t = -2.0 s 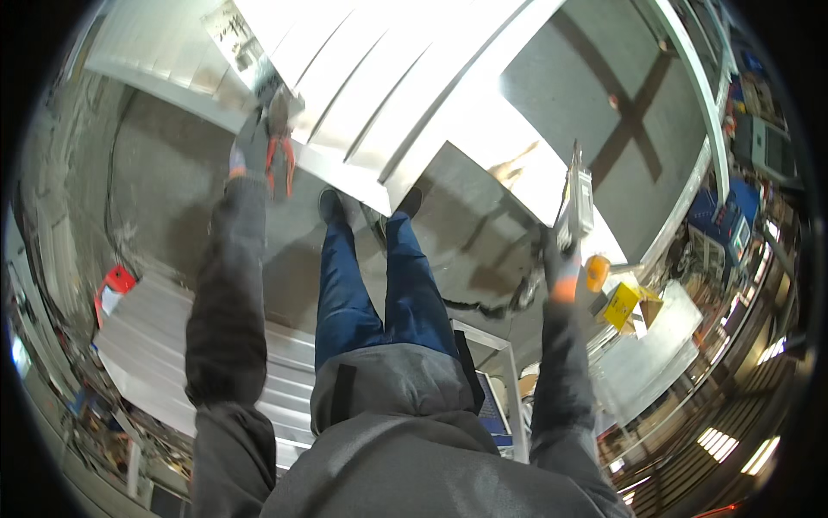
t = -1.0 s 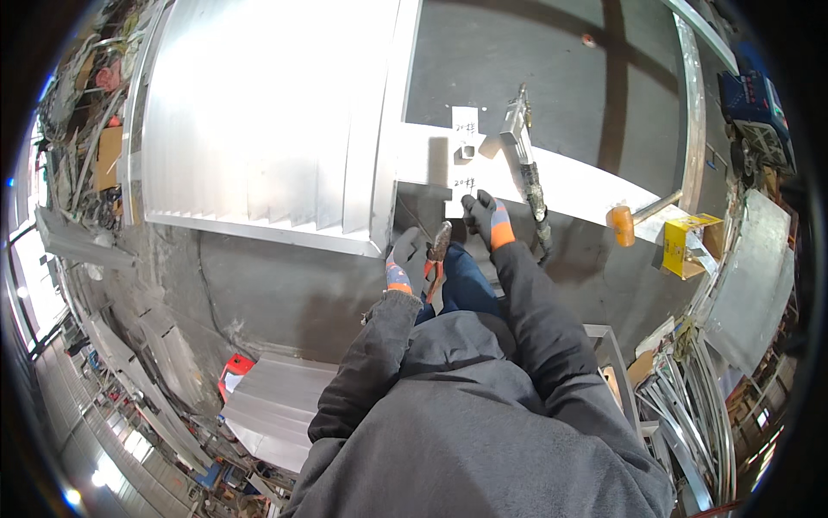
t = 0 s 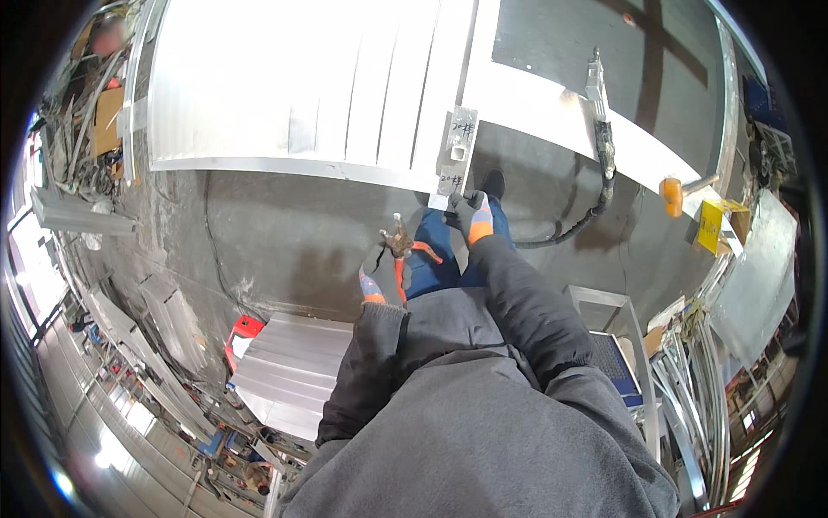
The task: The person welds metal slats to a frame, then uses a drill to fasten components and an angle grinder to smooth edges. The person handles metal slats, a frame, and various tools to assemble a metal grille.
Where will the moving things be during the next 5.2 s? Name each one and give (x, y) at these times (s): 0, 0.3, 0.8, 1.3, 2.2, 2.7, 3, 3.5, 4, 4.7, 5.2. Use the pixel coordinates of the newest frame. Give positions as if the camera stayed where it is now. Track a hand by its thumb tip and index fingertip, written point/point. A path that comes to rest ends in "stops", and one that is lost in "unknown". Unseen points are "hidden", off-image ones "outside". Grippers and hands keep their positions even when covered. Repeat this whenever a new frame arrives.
red-handled pliers: (402, 249) (438, 230) (542, 207) (552, 205) (555, 197) (531, 218) (528, 218) (542, 189) (507, 186) (415, 173) (460, 147)
small metal fitting: hidden hidden hidden hidden (519, 173) (503, 175) (503, 176) (539, 134) (516, 134) (418, 128) (466, 110)
left hand: (388, 248)/(399, 251) (422, 227)/(431, 228) (466, 192)/(470, 194) (527, 205)/(528, 205) (513, 176)/(515, 172) (497, 174)/(497, 178) (498, 174)/(496, 180) (522, 223)/(519, 217) (522, 253)/(510, 247) (396, 191)/(427, 211) (435, 163)/(455, 192)
right hand: (453, 195)/(462, 193) (468, 230)/(461, 220) (526, 220)/(521, 203) (541, 217)/(548, 210) (554, 220)/(555, 219) (537, 249)/(540, 240) (536, 248)/(539, 242) (550, 207)/(537, 203) (523, 188)/(497, 194) (466, 188)/(463, 153) (484, 170)/(488, 145)

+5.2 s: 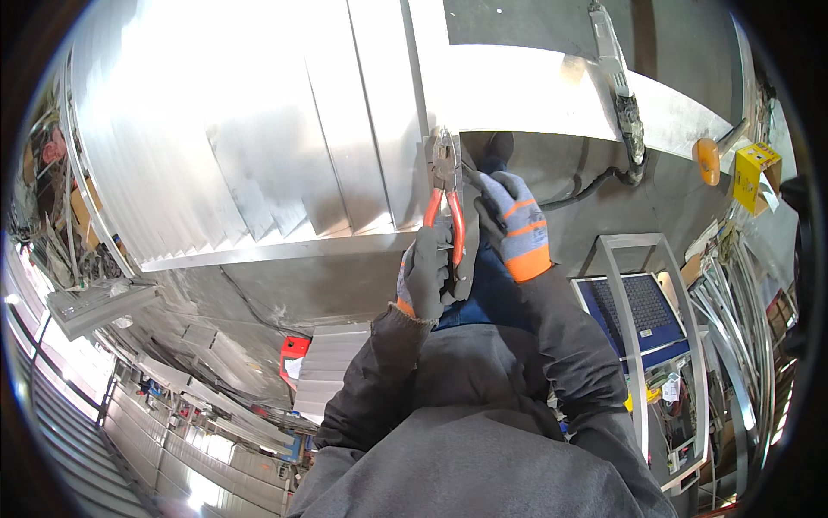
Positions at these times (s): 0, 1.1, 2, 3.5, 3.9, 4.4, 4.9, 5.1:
metal template plate with handwriting: (448, 201) (458, 186) (460, 192) (458, 191) (461, 189) (455, 177) stops
left hand: (419, 224)/(454, 247) (437, 229)/(452, 237) (429, 243)/(451, 262) (433, 238)/(453, 261) (440, 241)/(450, 260) (467, 264)/(453, 257) (451, 238)/(461, 259) (438, 235)/(453, 252)
right hand: (484, 205)/(481, 173) (467, 140)/(457, 136) (470, 137)/(461, 137) (447, 165)/(452, 144) (447, 164)/(453, 143) (476, 155)/(473, 142) (583, 105)/(618, 95) (593, 89)/(625, 73)

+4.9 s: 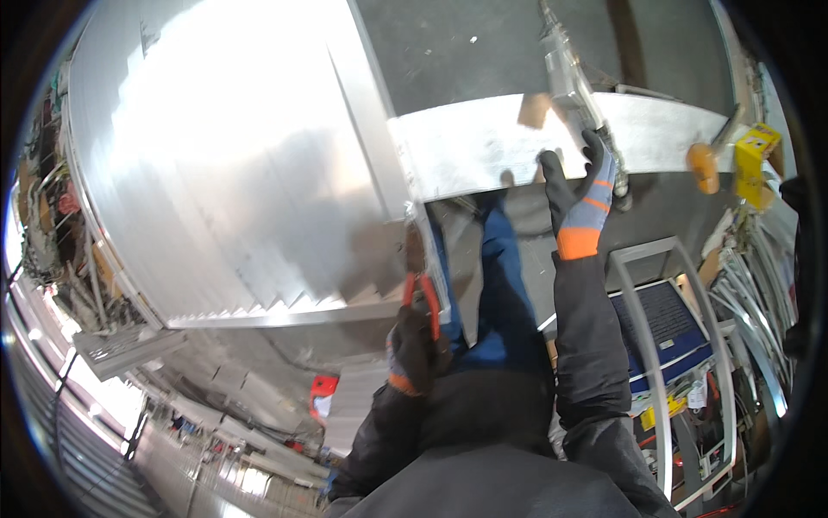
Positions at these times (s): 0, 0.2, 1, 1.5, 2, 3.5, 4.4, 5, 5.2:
red-handled pliers: (417, 269) (416, 267) (420, 263) (418, 263) (421, 264) (420, 267) (372, 284) (344, 265) (299, 273)
handheld laser welding gun: (568, 78) (566, 73) (532, 283) (512, 278) (499, 282) (500, 296) (504, 294) (495, 299) (494, 302)
metal template plate with handwriting: (427, 269) (427, 269) (427, 269) (427, 269) (427, 269) (427, 269) (427, 269) (380, 294) (339, 297)
left hand: (417, 315)/(435, 328) (412, 308)/(430, 319) (406, 301)/(437, 324) (407, 303)/(433, 326) (407, 301)/(435, 323) (442, 330)/(433, 299) (401, 324)/(387, 304) (383, 297)/(353, 284) (344, 294)/(312, 289)
right hand: (546, 151)/(585, 130) (560, 125)/(595, 98) (577, 345)/(528, 328) (552, 334)/(507, 314) (537, 344)/(495, 319) (530, 349)/(498, 318) (548, 340)/(508, 311) (525, 342)/(496, 328) (523, 346)/(495, 331)

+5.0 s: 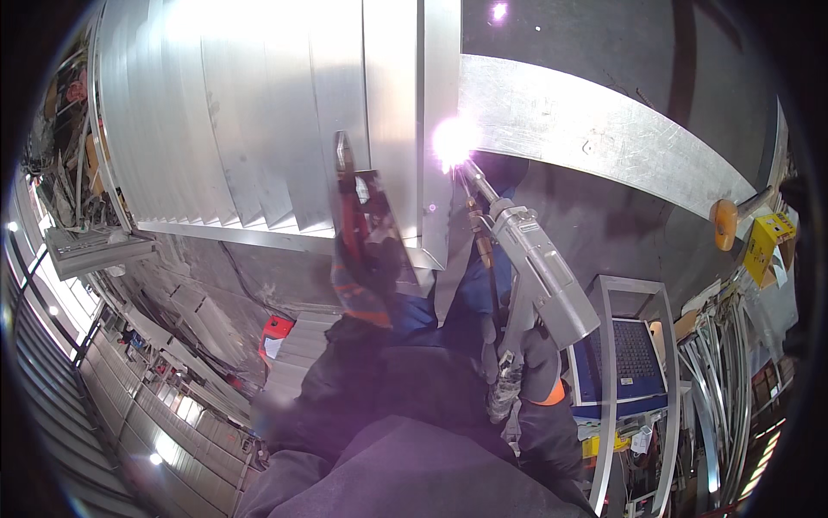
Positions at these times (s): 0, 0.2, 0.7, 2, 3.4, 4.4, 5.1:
red-handled pliers: (348, 192) (296, 186) (220, 159) (237, 133) hidden (250, 124) (246, 125)
handheld laser welding gun: (537, 263) (535, 265) (557, 254) (543, 264) (368, 234) stops
metal template plate with handwriting: (383, 231) (335, 221) (304, 181) stops
left hand: (381, 238)/(352, 215) (339, 222)/(304, 208) (236, 186)/(246, 188) (253, 156)/(235, 151) unknown
right hand: (535, 327)/(501, 305) (533, 330)/(500, 307) (569, 325)/(519, 290) (548, 333)/(508, 300) (346, 284)/(379, 260) (340, 274)/(376, 251) (338, 277)/(371, 260)

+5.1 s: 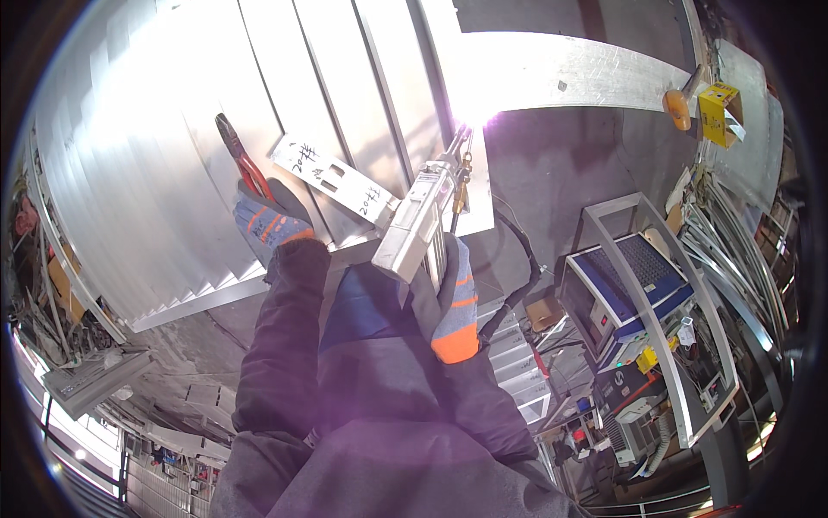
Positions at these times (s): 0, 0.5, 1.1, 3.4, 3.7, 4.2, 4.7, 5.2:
red-handled pliers: (241, 158) (245, 157) (406, 145) (313, 334) (254, 429) (168, 418) (141, 360) (148, 337)
handheld laser welding gun: (419, 214) (473, 271) (617, 191) (420, 183) (158, 185) (170, 94) (125, 185) (125, 185)
metal template plate with handwriting: (339, 180) (339, 180) (326, 177) (286, 360) (247, 441) (165, 427) (132, 374) (131, 311)
left hand: (292, 174)/(271, 172) (274, 177)/(251, 179) (422, 180)/(397, 171) (337, 349)/(324, 340) (267, 430)/(265, 427) (176, 417)/(174, 415) (154, 379)/(149, 367) (157, 345)/(155, 340)
right hand: (412, 266)/(435, 238) (475, 321)/(480, 297) (594, 234)/(591, 226) (444, 249)/(446, 238) (172, 234)/(201, 201) (163, 123)/(197, 106) (148, 362)/(149, 358) (146, 309)/(149, 309)

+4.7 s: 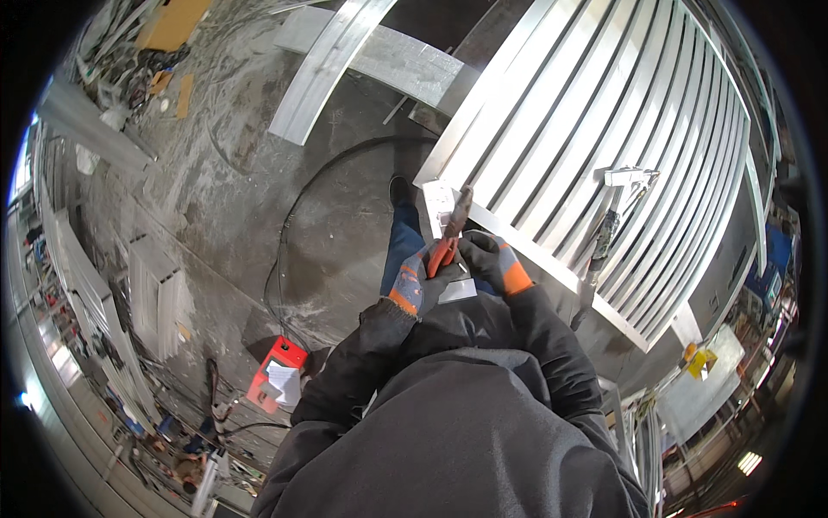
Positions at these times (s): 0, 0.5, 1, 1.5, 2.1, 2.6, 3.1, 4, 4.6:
red-handled pliers: (453, 231) (373, 191) (388, 181) (387, 185) (408, 227) (411, 221) (415, 222) (423, 228) (420, 205)
metal template plate with handwriting: (444, 231) (440, 164) (444, 157) stops
left hand: (458, 269)/(452, 249) (392, 217)/(385, 206) (412, 207)/(404, 197) (407, 219)/(404, 209) (402, 257)/(396, 235) (398, 252)/(391, 223) (402, 253)/(397, 226) (411, 256)/(399, 230) (426, 256)/(419, 248)
right hand: (463, 245)/(457, 240) (440, 182)/(438, 185) (437, 182)/(455, 172) (422, 204)/(418, 204) (450, 164)/(443, 176) (453, 171)/(444, 181) (458, 174)/(448, 183) (458, 169)/(446, 181) (459, 167)/(454, 163)

